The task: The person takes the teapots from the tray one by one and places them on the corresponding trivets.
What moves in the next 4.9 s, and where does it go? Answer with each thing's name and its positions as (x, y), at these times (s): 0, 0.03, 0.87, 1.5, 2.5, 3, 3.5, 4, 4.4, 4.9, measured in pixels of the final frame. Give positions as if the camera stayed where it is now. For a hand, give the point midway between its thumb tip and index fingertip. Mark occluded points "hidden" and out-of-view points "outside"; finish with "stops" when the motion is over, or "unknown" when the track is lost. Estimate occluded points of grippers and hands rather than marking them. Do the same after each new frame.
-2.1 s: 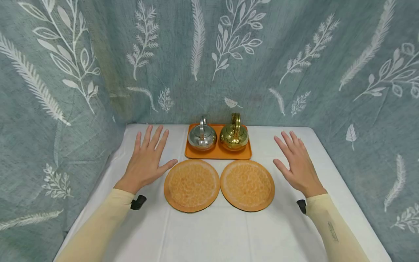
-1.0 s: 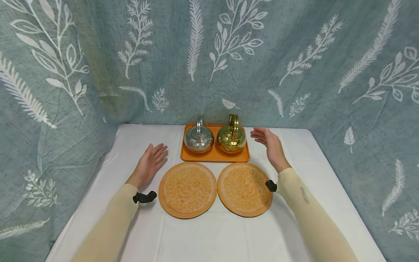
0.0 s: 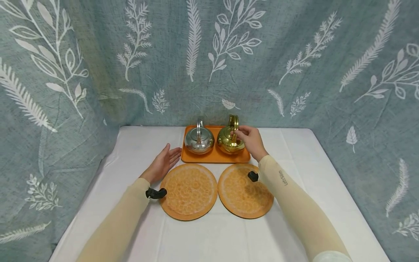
gold teapot: (231, 139) (231, 139) (232, 142) (241, 148) (248, 164) (248, 173) (247, 177) (247, 179) (239, 182) (239, 182)
right hand: (226, 129) (226, 129) (227, 130) (235, 135) (244, 154) (244, 163) (243, 168) (244, 171) (250, 164) (251, 142)

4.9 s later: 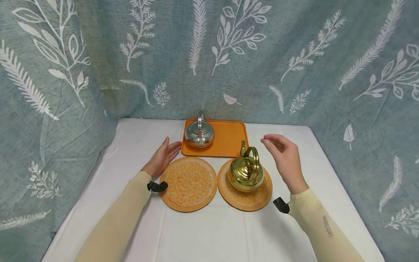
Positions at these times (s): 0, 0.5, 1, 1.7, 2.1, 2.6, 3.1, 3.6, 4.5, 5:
silver teapot: (200, 133) (200, 133) (200, 133) (200, 133) (199, 133) (200, 134) (200, 135) (195, 135) (191, 143) (189, 153)
right hand: (253, 137) (231, 114) (213, 109) (194, 115) (193, 119) (193, 120) (192, 120) (187, 120) (185, 127) (184, 141)

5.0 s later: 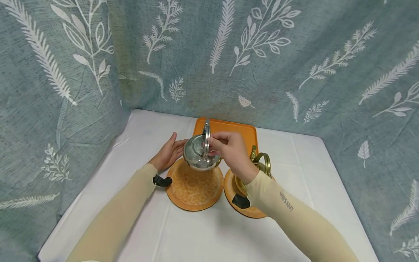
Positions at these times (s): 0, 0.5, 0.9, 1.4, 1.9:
silver teapot: (202, 152) (198, 168) (197, 172) (196, 175) (195, 175)
right hand: (199, 139) (193, 155) (191, 159) (190, 163) (189, 164)

